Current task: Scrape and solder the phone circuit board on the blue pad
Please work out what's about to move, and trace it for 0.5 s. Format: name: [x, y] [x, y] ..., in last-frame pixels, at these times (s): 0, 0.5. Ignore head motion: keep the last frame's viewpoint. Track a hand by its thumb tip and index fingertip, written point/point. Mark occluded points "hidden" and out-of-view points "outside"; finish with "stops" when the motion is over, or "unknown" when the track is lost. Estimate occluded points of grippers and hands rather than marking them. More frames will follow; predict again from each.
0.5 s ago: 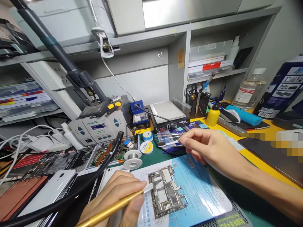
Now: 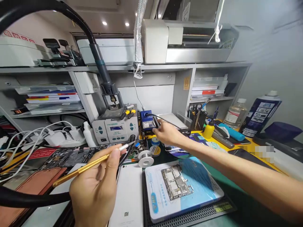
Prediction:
right hand: [152, 128]/[152, 125] [145, 116]/[145, 114]

